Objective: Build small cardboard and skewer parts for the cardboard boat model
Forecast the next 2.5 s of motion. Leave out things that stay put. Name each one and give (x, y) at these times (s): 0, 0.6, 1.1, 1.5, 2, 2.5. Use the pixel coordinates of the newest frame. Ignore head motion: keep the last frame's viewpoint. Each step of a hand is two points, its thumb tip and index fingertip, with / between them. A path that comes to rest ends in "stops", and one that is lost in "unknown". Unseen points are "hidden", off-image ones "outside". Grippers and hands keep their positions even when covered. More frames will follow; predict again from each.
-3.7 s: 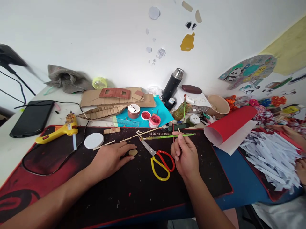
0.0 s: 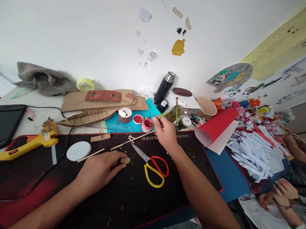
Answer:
green-handled paintbrush: (158, 118) (159, 118) (164, 121) (195, 121) (188, 116) (181, 116)
right hand: (154, 118)/(152, 123) (154, 118)/(151, 123) (159, 119)/(154, 121) (187, 117)/(181, 112) (185, 118)/(180, 112) (178, 117)/(176, 110)

